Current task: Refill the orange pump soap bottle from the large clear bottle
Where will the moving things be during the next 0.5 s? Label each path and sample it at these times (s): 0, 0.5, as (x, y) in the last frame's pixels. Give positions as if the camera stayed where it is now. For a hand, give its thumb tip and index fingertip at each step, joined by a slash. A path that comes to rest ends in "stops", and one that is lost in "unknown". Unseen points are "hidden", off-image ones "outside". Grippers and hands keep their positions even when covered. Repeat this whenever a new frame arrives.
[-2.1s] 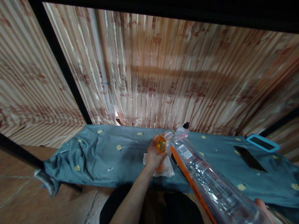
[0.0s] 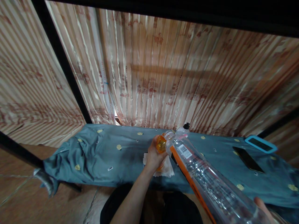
right hand: (244, 198)/(237, 200) (245, 197)/(235, 193)

